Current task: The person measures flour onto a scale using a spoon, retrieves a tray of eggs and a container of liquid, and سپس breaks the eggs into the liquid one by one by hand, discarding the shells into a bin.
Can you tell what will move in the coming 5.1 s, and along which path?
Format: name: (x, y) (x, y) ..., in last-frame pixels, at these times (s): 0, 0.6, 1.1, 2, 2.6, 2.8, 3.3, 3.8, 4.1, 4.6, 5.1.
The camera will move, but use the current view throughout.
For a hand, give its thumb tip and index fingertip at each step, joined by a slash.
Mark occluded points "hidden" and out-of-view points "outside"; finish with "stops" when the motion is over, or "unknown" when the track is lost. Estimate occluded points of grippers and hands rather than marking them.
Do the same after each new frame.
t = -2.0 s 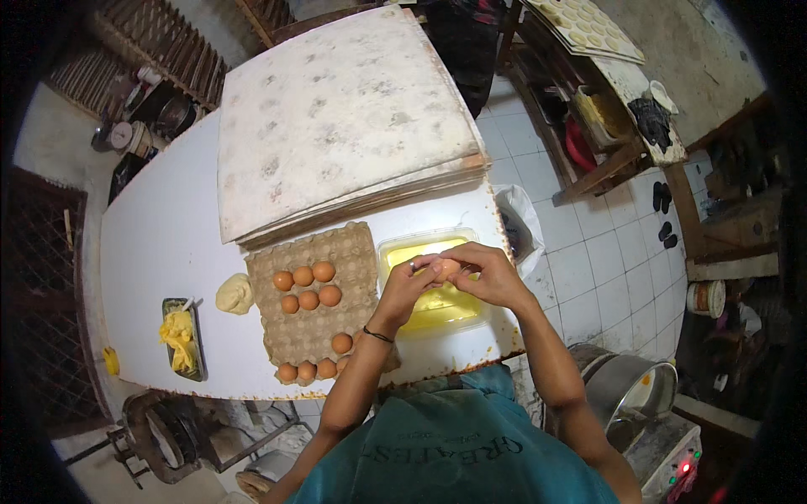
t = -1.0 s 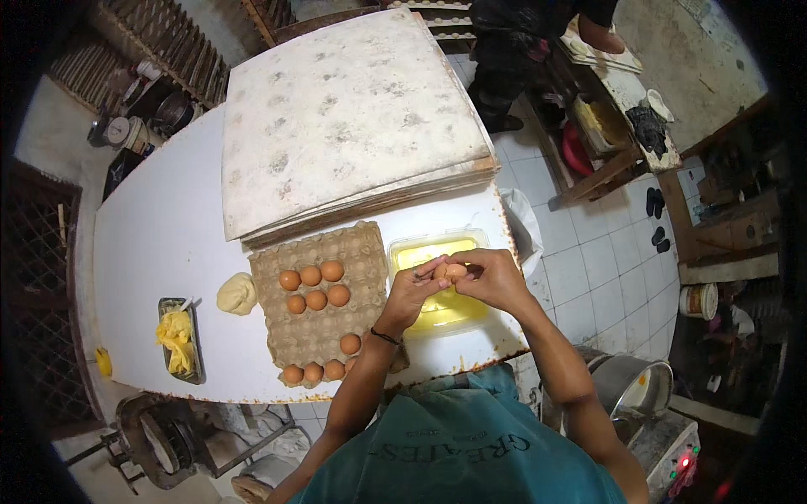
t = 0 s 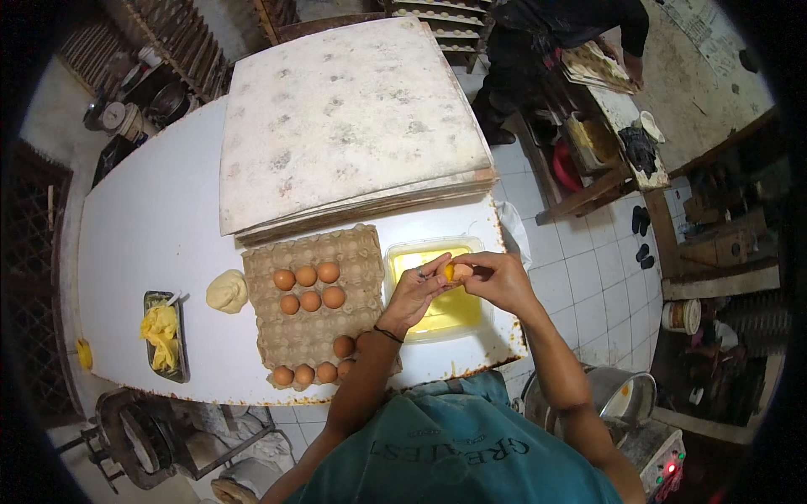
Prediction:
brown egg: (456, 272) (458, 264) (456, 257) (466, 257) (471, 256) (472, 257) (474, 257) (475, 257) (473, 258) (473, 260) (482, 265)
left hand: (444, 277)/(450, 257) (438, 265)/(451, 247) (433, 257)/(450, 244) (446, 260)/(458, 242) (457, 262)/(461, 238) (460, 261)/(461, 238) (462, 261)/(458, 237) (461, 258)/(457, 233) (464, 258)/(456, 233) (464, 258)/(452, 231) (465, 272)/(456, 235)
right hand: (472, 281)/(461, 260) (482, 278)/(473, 255) (492, 274)/(488, 252) (488, 283)/(498, 264) (485, 283)/(497, 266) (483, 284)/(497, 268) (481, 283)/(496, 269) (479, 279)/(498, 258) (473, 280)/(490, 258) (469, 282)/(485, 261) (479, 283)/(497, 261)

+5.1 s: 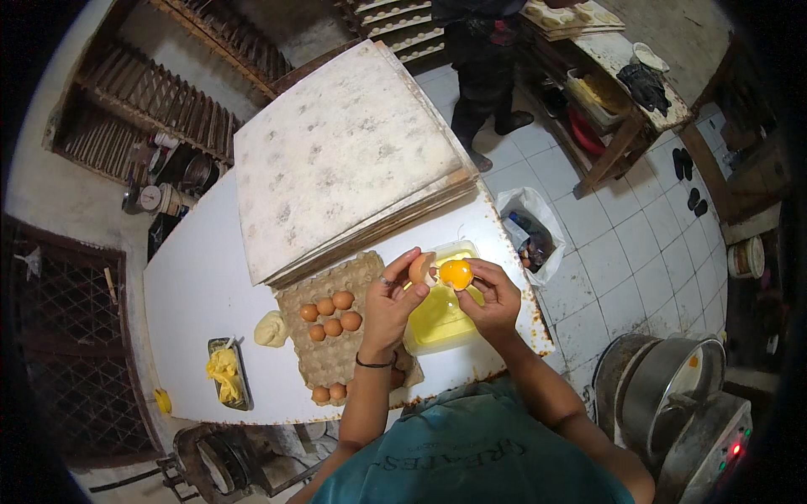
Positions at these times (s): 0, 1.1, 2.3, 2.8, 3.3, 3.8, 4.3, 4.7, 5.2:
brown egg: (451, 273) (458, 287) (443, 291) (440, 290) (429, 283) (418, 272) (430, 281) (437, 283) (442, 283)
left hand: (426, 286)/(416, 251) (409, 278)/(426, 254) (422, 276)/(440, 272) (420, 275)/(440, 273) (408, 270)/(434, 267) (397, 267)/(418, 256) (407, 270)/(429, 261) (420, 274)/(436, 264) (426, 272)/(440, 260)
right hand: (457, 291)/(470, 266) (478, 303)/(469, 271) (467, 298)/(447, 276) (465, 297)/(445, 278) (469, 293)/(446, 276) (469, 300)/(459, 286) (464, 301)/(449, 275) stops

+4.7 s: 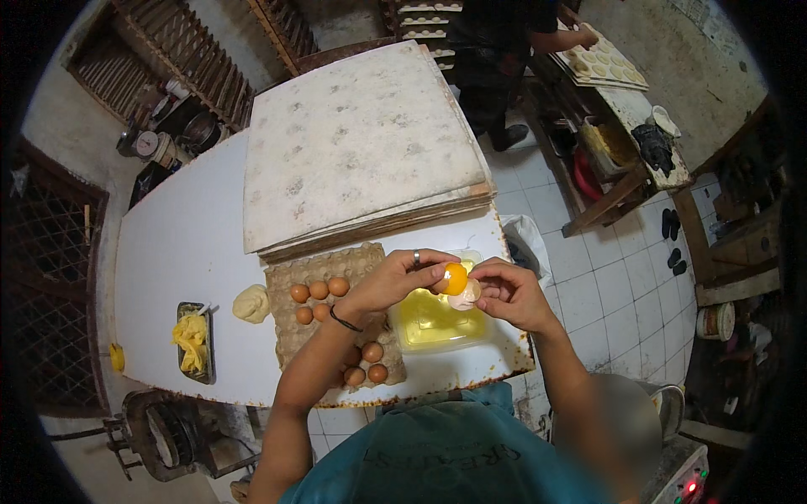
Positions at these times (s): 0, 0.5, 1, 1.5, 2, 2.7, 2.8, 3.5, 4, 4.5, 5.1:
brown egg: (456, 282) (463, 282) (472, 280) (478, 282) (510, 285) (690, 405) (687, 417) (536, 284) (655, 398) hidden hidden
left hand: (444, 270)/(455, 264) (453, 268)/(463, 261) (461, 259)/(470, 254) (430, 238)/(437, 225) (466, 278)/(482, 261) (638, 349)/(640, 349) (625, 347)/(626, 346) (535, 280)/(535, 281) (533, 266)/(526, 264) (430, 335)/(424, 313) (301, 320)/(296, 308)
right hand: (479, 304)/(471, 277) (481, 303)/(475, 275) (483, 300)/(481, 268) (493, 298)/(493, 266) (518, 310)/(535, 276) (683, 413)/(694, 408) (680, 424)/(688, 420) (667, 437)/(669, 436) (656, 399)/(655, 391) (577, 285)/(573, 279) (357, 300)/(348, 284)

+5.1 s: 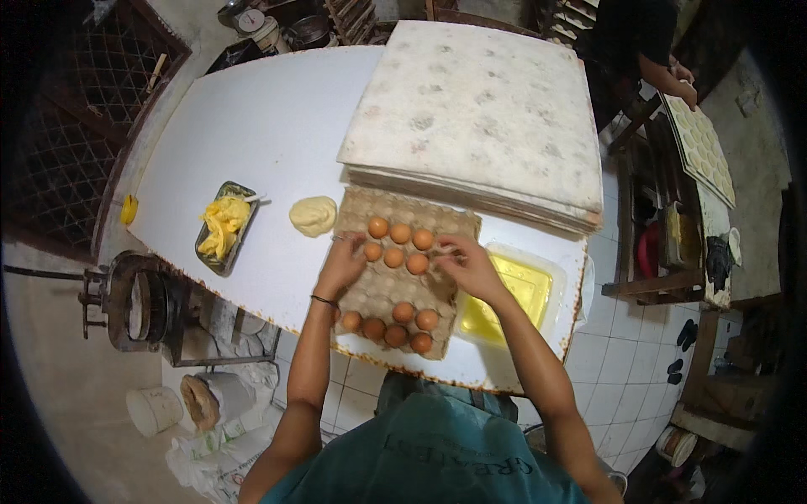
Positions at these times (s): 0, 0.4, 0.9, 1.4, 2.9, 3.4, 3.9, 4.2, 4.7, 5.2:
brown egg: (378, 227) (401, 219) (432, 209) (546, 306) (571, 315) (564, 311) (574, 317) (564, 317) (561, 316) (439, 230)
brown egg: (372, 251) (372, 251) (374, 250) (370, 241) (531, 303) (526, 304) (530, 308) (529, 312) (519, 304) hidden
left hand: (364, 253)/(363, 238) (373, 269)/(372, 243) (373, 263)/(382, 246) (374, 252)/(379, 230) (523, 278)/(532, 290) (521, 279)/(530, 291) (518, 282)/(533, 295) (516, 286)/(531, 300) (510, 281)/(525, 291) (524, 296)/(530, 296)
right hand: (445, 262)/(443, 242) (386, 239)/(381, 231) (437, 223)/(444, 198) (558, 303)/(548, 288) (558, 310)/(567, 298) (556, 308)/(562, 296) (563, 311)/(570, 300) (553, 312)/(559, 300) (550, 313)/(563, 301) (438, 246)/(445, 217)

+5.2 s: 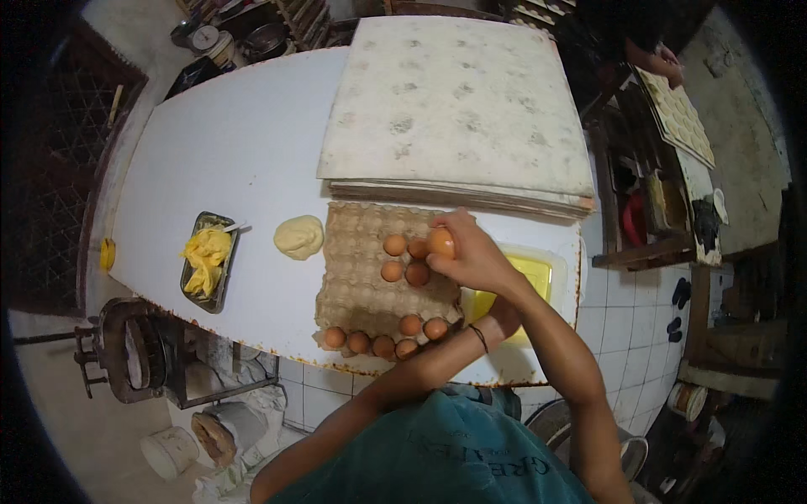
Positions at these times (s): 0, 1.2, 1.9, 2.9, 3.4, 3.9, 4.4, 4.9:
brown egg: (441, 243) (386, 243) stops
brown egg: hidden (544, 299) (539, 306) (543, 293) (551, 294) (561, 297) (572, 301) (573, 305)
left hand: (526, 289)/(532, 288) (539, 304)/(537, 287) (532, 307)/(530, 296) (541, 296)/(537, 283) (547, 285)/(547, 277) (531, 297)/(531, 272) (539, 306)/(548, 274) (553, 321)/(559, 282)
right hand: (441, 258)/(443, 227) (547, 309)/(554, 288) (545, 315)/(552, 296) (549, 306)/(552, 287) (554, 308)/(559, 284) (566, 316)/(575, 289) (574, 319)/(583, 292) (578, 322)/(586, 292)

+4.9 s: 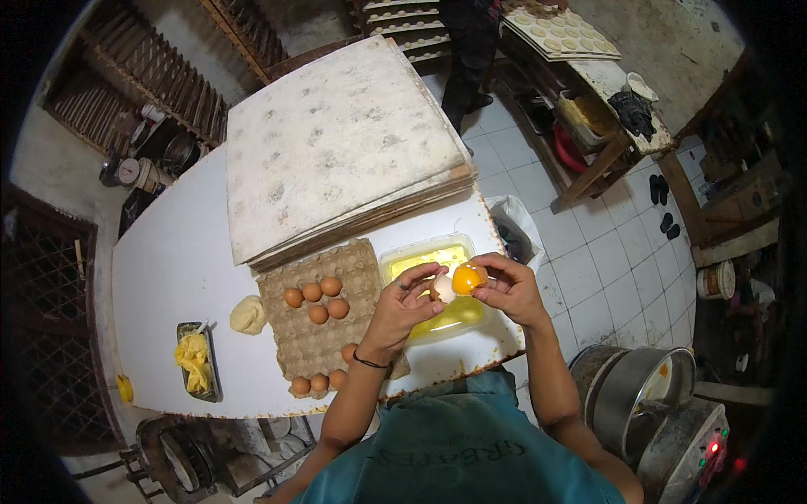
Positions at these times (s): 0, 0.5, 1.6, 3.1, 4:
brown egg: (462, 281) (454, 283) (411, 289) (454, 279) (457, 269)
left hand: (442, 306)/(437, 266) (444, 310)/(441, 268) (408, 315)/(400, 264) (416, 304)/(416, 274) (433, 302)/(413, 262)
right hand: (477, 295)/(473, 261) (474, 294)/(466, 264) (463, 286)/(454, 262) (467, 297)/(461, 259) (474, 285)/(475, 244)

